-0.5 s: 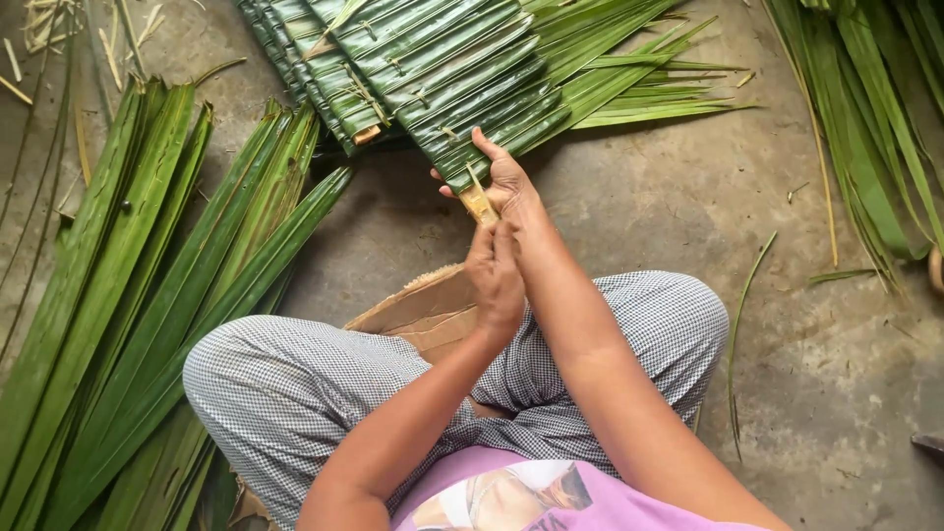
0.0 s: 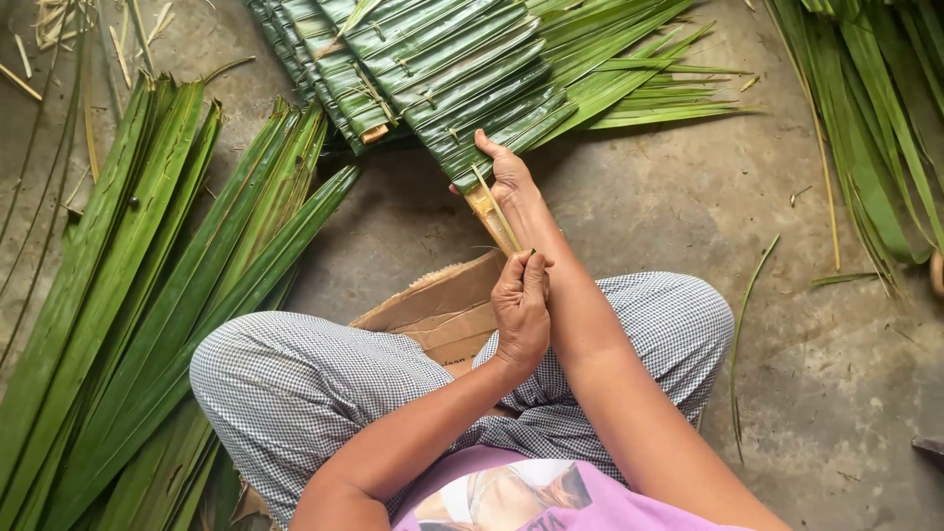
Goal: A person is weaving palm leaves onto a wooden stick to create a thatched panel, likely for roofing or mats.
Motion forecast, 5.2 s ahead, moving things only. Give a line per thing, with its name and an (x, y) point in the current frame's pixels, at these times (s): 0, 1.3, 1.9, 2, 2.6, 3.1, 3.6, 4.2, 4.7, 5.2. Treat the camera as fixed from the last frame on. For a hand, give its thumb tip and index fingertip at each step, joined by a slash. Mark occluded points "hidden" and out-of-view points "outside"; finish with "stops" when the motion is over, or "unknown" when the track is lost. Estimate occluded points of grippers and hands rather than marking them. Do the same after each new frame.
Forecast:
woven palm panel on wooden stick: (469, 83) (508, 85) (491, 81) (492, 85) (489, 102) (492, 84) stops
thin yellow binding strip: (497, 212) (533, 197) stops
narrow dark green palm leaf: (224, 305) (224, 305) (224, 305) (224, 305) (224, 305) (240, 311) (330, 331) (354, 319) (352, 319) (354, 311)
broad green palm leaf: (68, 288) (68, 288) (68, 288) (68, 288) (68, 288) (68, 288) (68, 288) (68, 288) (68, 288) (100, 319)
left hand: (537, 256)/(555, 267) (288, 220)/(285, 203) (285, 194)/(288, 182) (264, 201)/(267, 188) (303, 265)/(299, 259) (311, 255)/(260, 230) (428, 295)/(393, 247) (186, 278)/(168, 269) (184, 246)/(172, 239) (192, 205)/(191, 210)
right hand: (481, 128)/(471, 140) (499, 181)/(512, 196) (481, 171)/(494, 187) (488, 170)/(499, 187) (503, 230)/(505, 223) (480, 228)/(477, 226) (441, 241)/(434, 230) (447, 240)/(448, 247) stops

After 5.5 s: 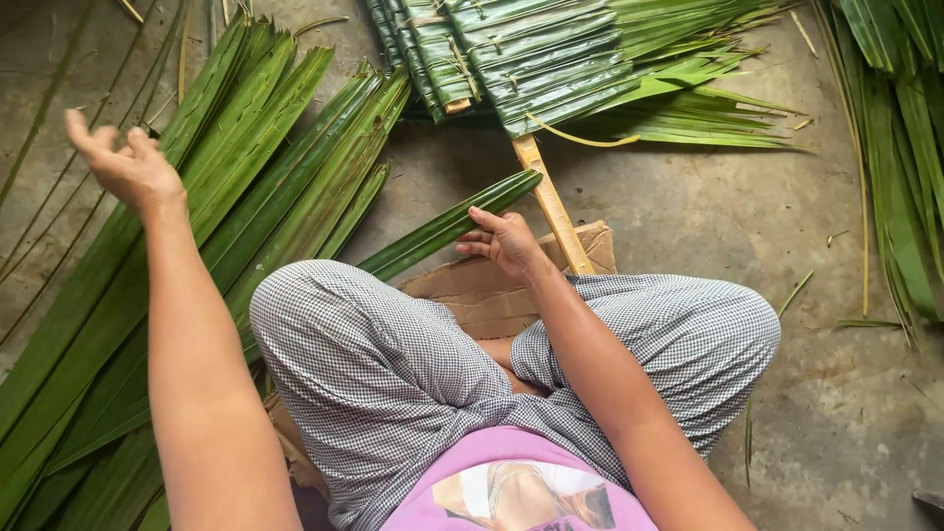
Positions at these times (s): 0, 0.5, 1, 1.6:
broad green palm leaf: (125, 236) (133, 237) (116, 222) (158, 237)
left hand: (130, 130)/(59, 105) (164, 167)/(164, 164) (120, 145)/(123, 148) (246, 181)/(213, 132)

